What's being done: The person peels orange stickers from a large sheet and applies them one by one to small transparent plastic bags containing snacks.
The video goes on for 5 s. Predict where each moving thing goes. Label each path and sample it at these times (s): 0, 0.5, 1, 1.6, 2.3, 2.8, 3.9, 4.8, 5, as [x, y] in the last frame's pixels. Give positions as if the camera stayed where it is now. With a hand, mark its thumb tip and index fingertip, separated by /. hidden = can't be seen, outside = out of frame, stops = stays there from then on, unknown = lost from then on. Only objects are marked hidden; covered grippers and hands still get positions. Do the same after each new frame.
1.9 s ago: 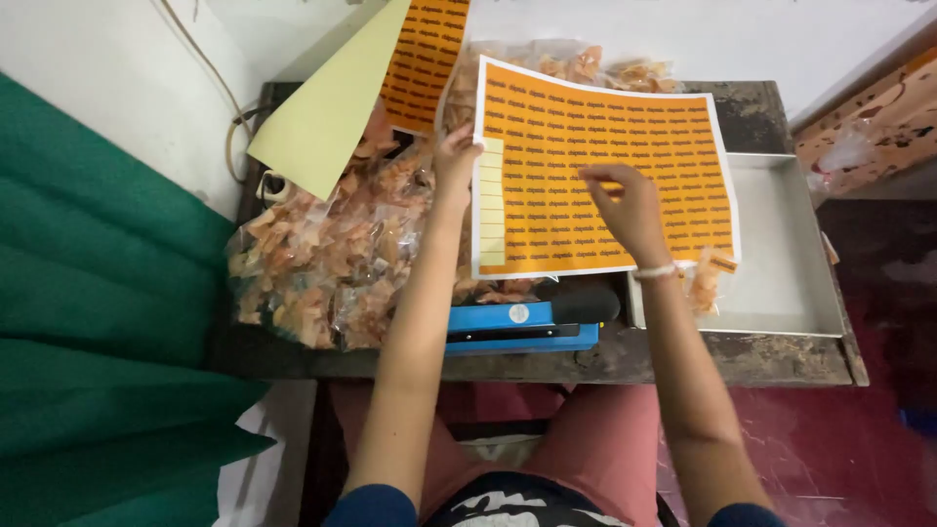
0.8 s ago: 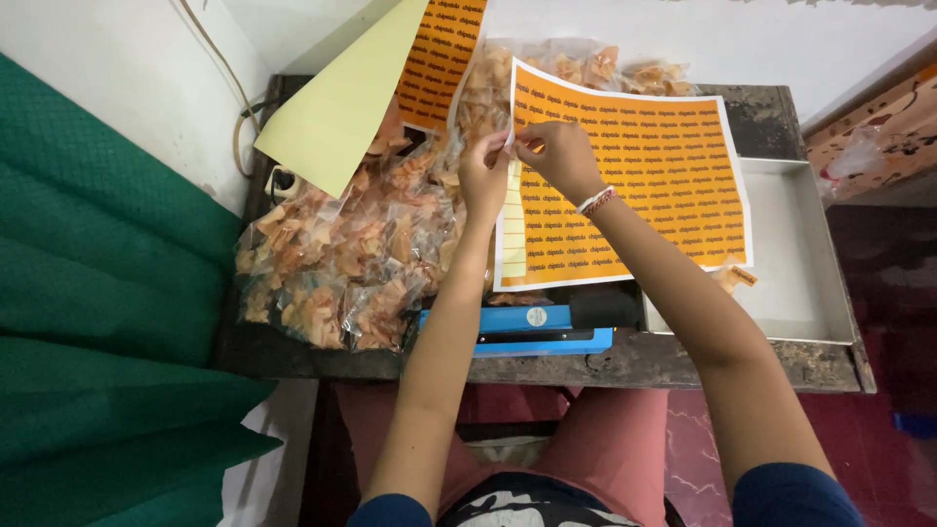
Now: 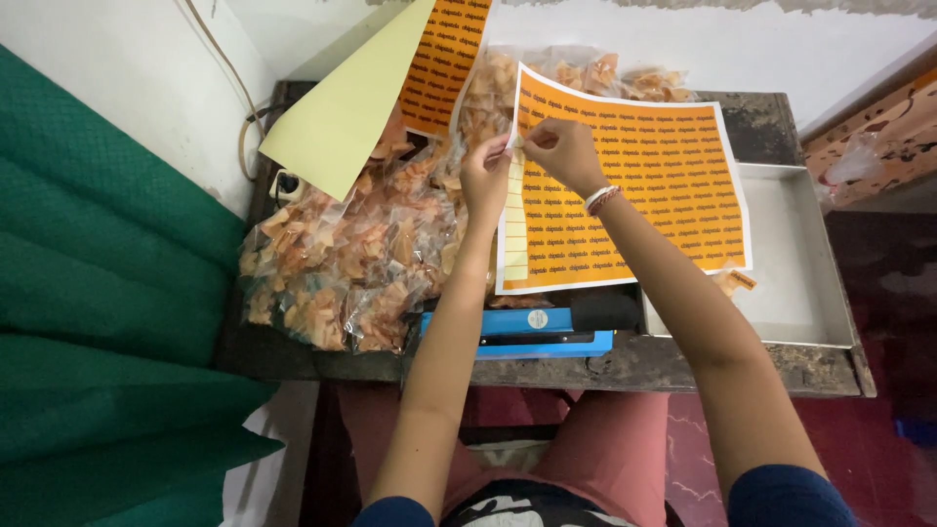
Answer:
large orange sticker sheet: [624, 187] [622, 187] [622, 187] [617, 184] [603, 191] stops
small orange sticker: [521, 143] [523, 138] [520, 133] [549, 128] [639, 220] [672, 267] [673, 270] [707, 269] [689, 269]
small clear snack bag: hidden hidden hidden hidden hidden [393, 295] [394, 291] [448, 200] [478, 202]
left hand: [511, 152]/[511, 136] [503, 148]/[508, 134] [501, 149]/[506, 133] [490, 150]/[494, 135] [400, 171]/[413, 180] [354, 285]/[329, 271] [406, 317]/[389, 270] [447, 231]/[424, 200] [471, 230]/[455, 191]
right hand: [522, 144]/[522, 142] [530, 145]/[527, 139] [530, 138]/[515, 131] [554, 131]/[544, 124] [651, 220]/[650, 227] [688, 272]/[689, 277] [684, 278]/[691, 277] [713, 274]/[719, 272] [695, 278]/[704, 273]

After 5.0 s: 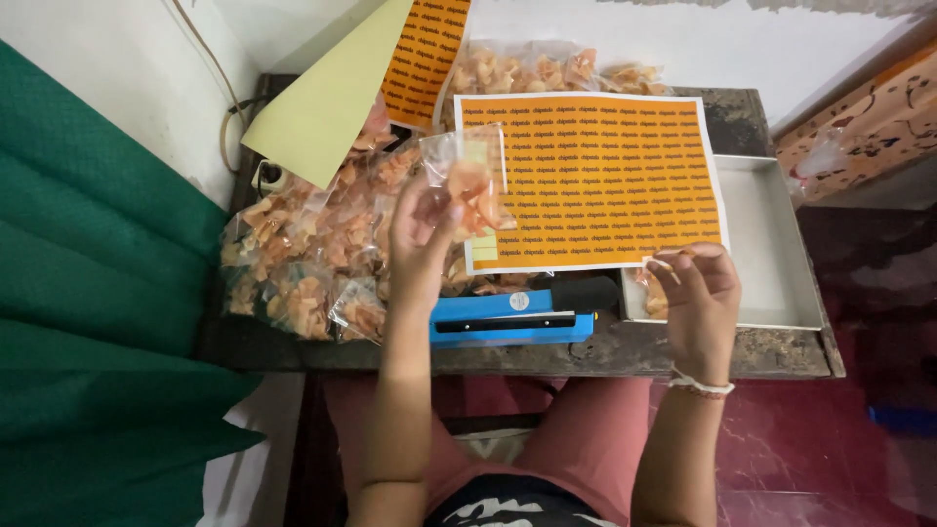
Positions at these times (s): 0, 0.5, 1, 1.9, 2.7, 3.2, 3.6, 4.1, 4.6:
small orange sticker: [674, 252] [602, 196] [624, 109] [616, 190] [577, 224] [558, 211] [528, 232] [547, 220] [553, 198]
small clear snack bag: [468, 183] [524, 215] [551, 215] [531, 216] [526, 219] [521, 220] [517, 216] [527, 211] [532, 202]
left hand: [462, 209]/[445, 173] [522, 228]/[533, 190] [484, 205]/[538, 193] [535, 210]/[531, 190] [524, 212]/[521, 195] [520, 208]/[519, 195] [518, 205]/[516, 191] [513, 204]/[517, 188] [509, 187]/[522, 174]
right hand: [680, 259]/[688, 254] [610, 218]/[627, 194] [580, 195]/[638, 132] [618, 206]/[620, 209] [587, 224]/[590, 212] [552, 220]/[559, 187] [525, 234]/[527, 207] [554, 224]/[561, 207] [562, 204]/[568, 188]

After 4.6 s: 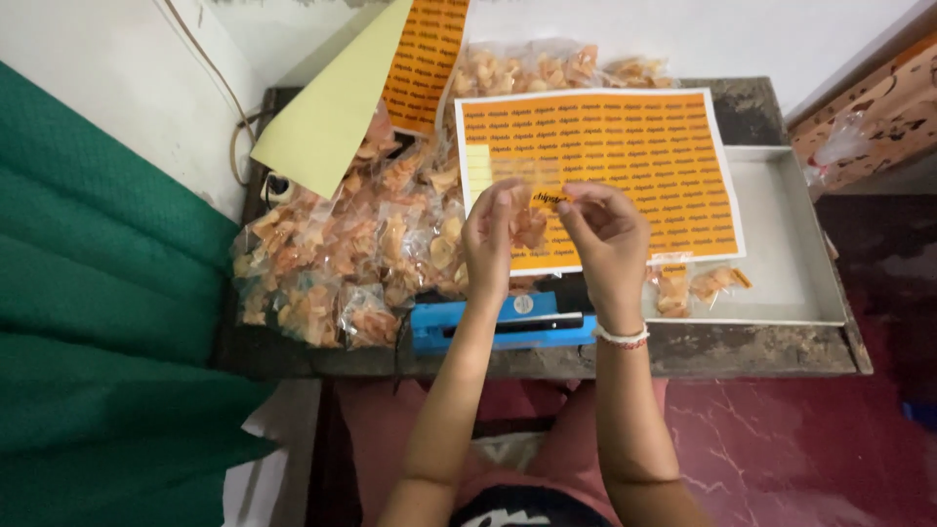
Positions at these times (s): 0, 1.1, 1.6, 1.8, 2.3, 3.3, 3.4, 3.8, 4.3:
small orange sticker: [549, 198] [536, 195] [538, 194] [538, 192] [541, 182] [525, 177] [528, 178] stops
small clear snack bag: [529, 202] [537, 197] [540, 194] [541, 191] [545, 186] [531, 180] [535, 180] [542, 183] [534, 186]
left hand: [504, 188]/[517, 174] [513, 196]/[524, 171] [509, 193]/[521, 167] [511, 192]/[522, 166] [525, 191]/[530, 167] [505, 177]/[515, 155] [508, 177]/[518, 157] [510, 183]/[529, 156] [525, 184]/[527, 153]
right hand: [558, 203]/[563, 187] [541, 198]/[553, 175] [538, 192]/[559, 163] [536, 189]/[560, 160] [544, 186]/[564, 160] [527, 170]/[560, 146] [529, 169]/[556, 151] [554, 161]/[565, 159] [551, 159]/[557, 163]

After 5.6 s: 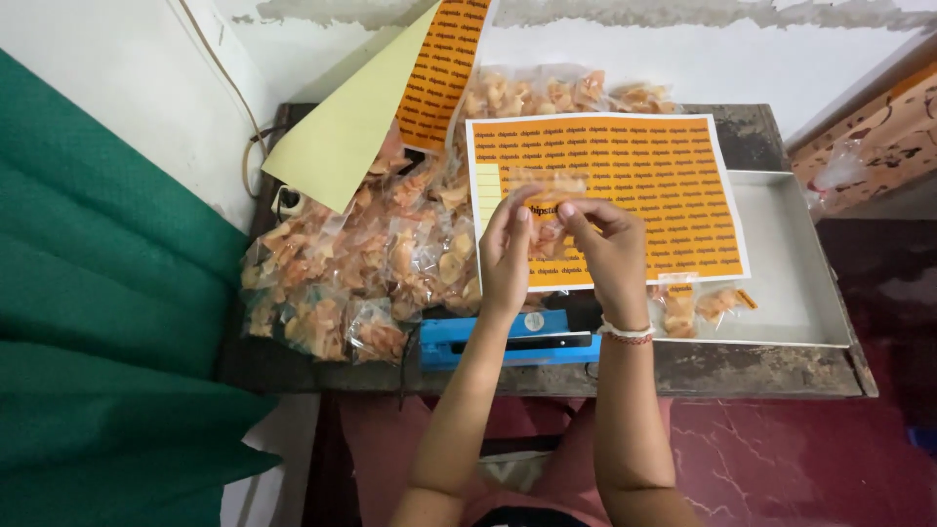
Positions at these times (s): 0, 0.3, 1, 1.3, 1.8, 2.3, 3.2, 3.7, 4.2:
small orange sticker: [546, 209] [541, 211] [602, 225] [759, 219] [717, 270] stops
small clear snack bag: [550, 215] [548, 212] [603, 236] [746, 234] [706, 282] [706, 282] [709, 267] stops
small orange sticker: [488, 158] [488, 158] [488, 158] [488, 158] [488, 158] [488, 158] [488, 158] [508, 146] [509, 149]
left hand: [526, 212]/[542, 188] [540, 214]/[536, 187] [589, 228]/[601, 203] [523, 224]/[533, 194] [484, 258]/[488, 242] [483, 236]/[487, 223] [483, 160]/[471, 136] [501, 144]/[497, 125] [504, 147]/[500, 130]
right hand: [560, 209]/[557, 203] [554, 207]/[552, 204] [604, 231]/[608, 228] [780, 231]/[766, 236] [716, 291]/[754, 281] [723, 292]/[738, 284] [552, 177]/[551, 172] [506, 147]/[506, 134] [508, 146]/[507, 143]

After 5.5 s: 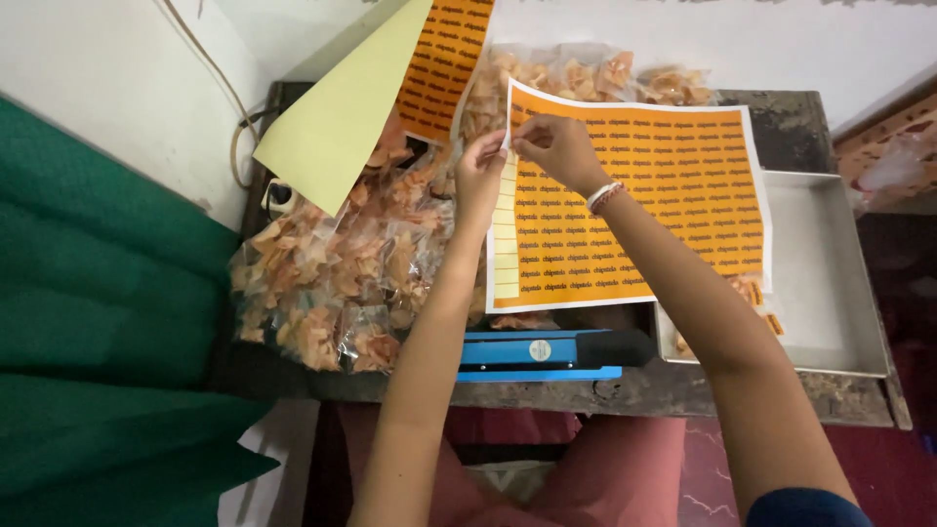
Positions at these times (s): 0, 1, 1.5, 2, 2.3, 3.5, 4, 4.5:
small orange sticker: [517, 143] [517, 133] [531, 137] [536, 179] [569, 220] stops
small clear snack bag: hidden hidden hidden hidden hidden [368, 220] [363, 228] [345, 232]
left hand: [507, 150]/[508, 133] [500, 145]/[499, 125] [494, 146]/[494, 129] [491, 157]/[482, 133] [440, 258]/[432, 222] [389, 252]/[375, 218] [376, 245]/[372, 231] [348, 252]/[350, 226]
right hand: [515, 145]/[512, 138] [525, 130]/[520, 130] [538, 123]/[555, 128] [538, 170]/[542, 172] [567, 209]/[568, 210] [571, 221]/[569, 219] [573, 215]/[572, 210] [580, 218]/[573, 212]

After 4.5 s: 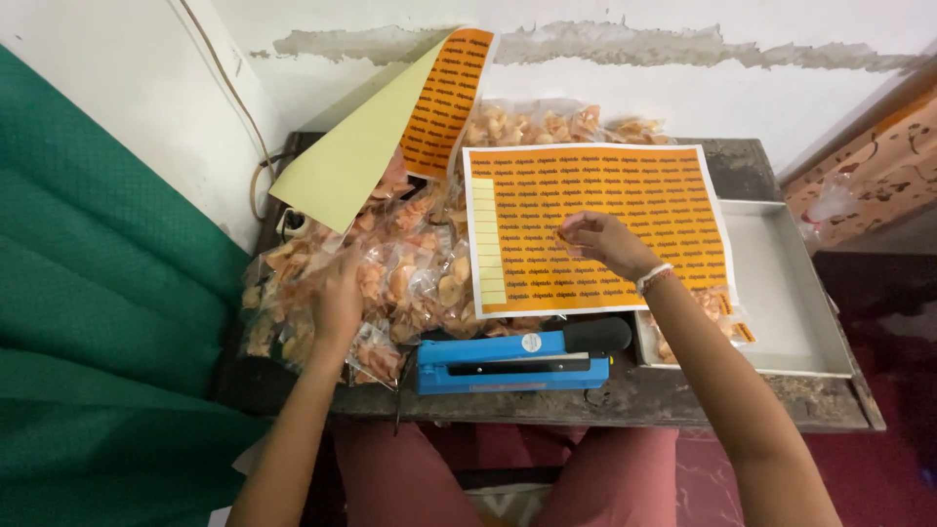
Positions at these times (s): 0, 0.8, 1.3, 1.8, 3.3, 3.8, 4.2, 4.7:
small orange sticker: [562, 234] [554, 171] [558, 160] [554, 155] [540, 179] [608, 148] [601, 157] [599, 167]
small clear snack bag: [356, 252] [489, 206] [525, 194] [539, 192] [538, 207] [543, 200] [540, 200] [538, 206]
left hand: [357, 271]/[360, 246] [484, 154]/[446, 111] [513, 157]/[459, 126] [533, 194]/[510, 144] [536, 205]/[529, 180] [534, 197]/[524, 172] [530, 195]/[524, 173] [500, 185]/[528, 171]
right hand: [567, 236]/[560, 230] [567, 166]/[558, 170] [551, 176]/[551, 173] [553, 170]/[554, 171] [551, 178]/[552, 178] [620, 141]/[615, 140] [604, 151]/[605, 143] [600, 177]/[607, 149]

